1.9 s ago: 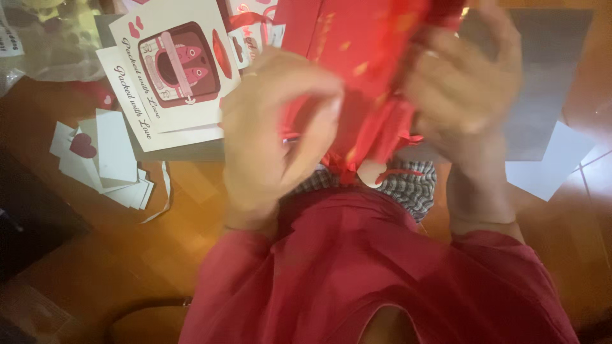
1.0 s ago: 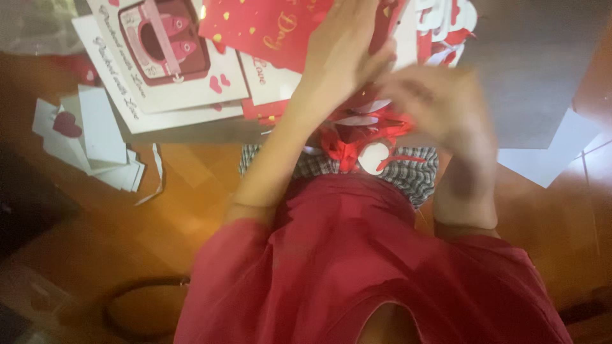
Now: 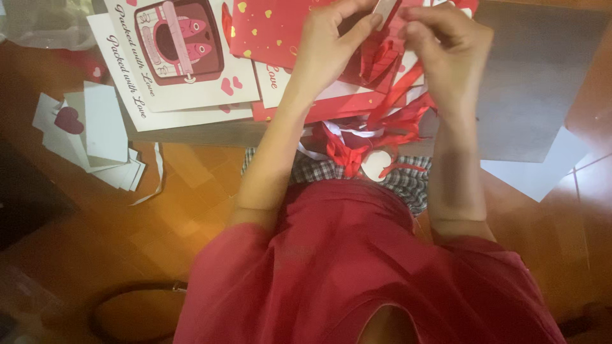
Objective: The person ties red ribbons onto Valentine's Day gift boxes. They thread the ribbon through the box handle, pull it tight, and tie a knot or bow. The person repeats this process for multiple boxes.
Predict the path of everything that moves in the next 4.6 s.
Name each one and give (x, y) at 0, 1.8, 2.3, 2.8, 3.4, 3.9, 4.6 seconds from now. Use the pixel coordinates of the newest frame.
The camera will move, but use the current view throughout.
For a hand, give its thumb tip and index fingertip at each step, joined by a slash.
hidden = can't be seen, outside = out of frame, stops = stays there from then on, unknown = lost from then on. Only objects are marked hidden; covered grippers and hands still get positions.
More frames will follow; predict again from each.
red gift bag with gold hearts: (296, 27) (307, 32) (315, 30) (317, 29) (316, 30) (309, 39) (315, 39)
red ribbon handle: (384, 48) (391, 21) (381, 26) (369, 42) (364, 42) (368, 48) (373, 56)
left hand: (375, 15)/(381, 1) outside/(338, 10) unknown
right hand: (412, 24)/(409, 15) (401, 52)/(403, 20) (399, 62)/(388, 55) (404, 57)/outside (403, 48)/(410, 3) (420, 14)/(408, 7) (421, 8)/(418, 0)

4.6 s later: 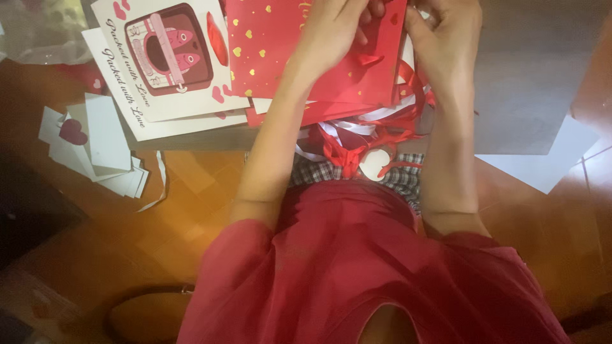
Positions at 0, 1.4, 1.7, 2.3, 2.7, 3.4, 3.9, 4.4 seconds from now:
red gift bag with gold hearts: (308, 43) (303, 43) (330, 45) (318, 40) (328, 37) (344, 38) (230, 43) (221, 35)
white gift bag with pink tin print: hidden hidden hidden hidden hidden hidden (351, 23) (338, 27)
red ribbon handle: (367, 57) hidden hidden hidden hidden hidden (293, 28) (275, 27)
left hand: outside/(373, 6) (386, 56)/outside (391, 88)/(406, 30) (386, 74)/(396, 13) (384, 76)/(393, 13) (407, 81)/(412, 26) (374, 63)/(384, 40) (409, 40)/outside
right hand: (411, 9)/(409, 1) (415, 88)/(405, 83) (398, 89)/(397, 79) (462, 62)/(453, 35) (436, 64)/(437, 46) (439, 75)/(447, 44) (393, 62)/(390, 19) (476, 39)/(477, 20)

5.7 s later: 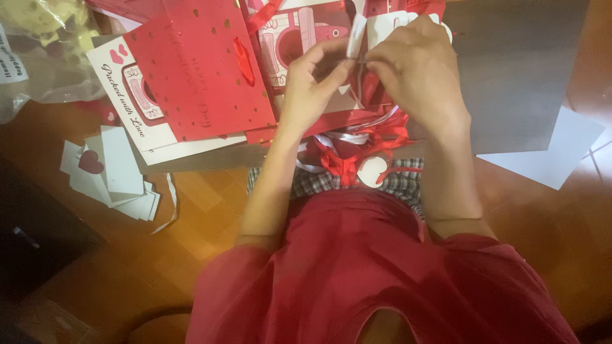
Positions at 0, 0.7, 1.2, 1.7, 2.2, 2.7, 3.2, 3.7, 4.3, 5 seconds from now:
white gift bag with pink tin print: (311, 53) (315, 53) (323, 54) (324, 54) (323, 55) (321, 58) (312, 59) (320, 57) stops
white ribbon handle: (360, 81) (375, 82) (344, 28) (347, 25) (332, 48) (342, 82) (338, 87) (337, 69) (365, 46) (374, 45)
left hand: (348, 65)/(351, 44) (356, 67)/(355, 61) (305, 21)/(303, 15) (289, 1)/outside outside/(315, 11) (355, 18)/outside (347, 10)/(342, 9) (340, 2)/(347, 13) (357, 31)/(358, 10) (350, 38)/(349, 8)
right hand: (378, 64)/(376, 62) (382, 65)/(386, 57) (385, 58)/(388, 15) (384, 64)/(377, 42) (387, 69)/(379, 65) (391, 63)/(393, 13) (387, 67)/(366, 25) (381, 34)/(388, 16) outside outside

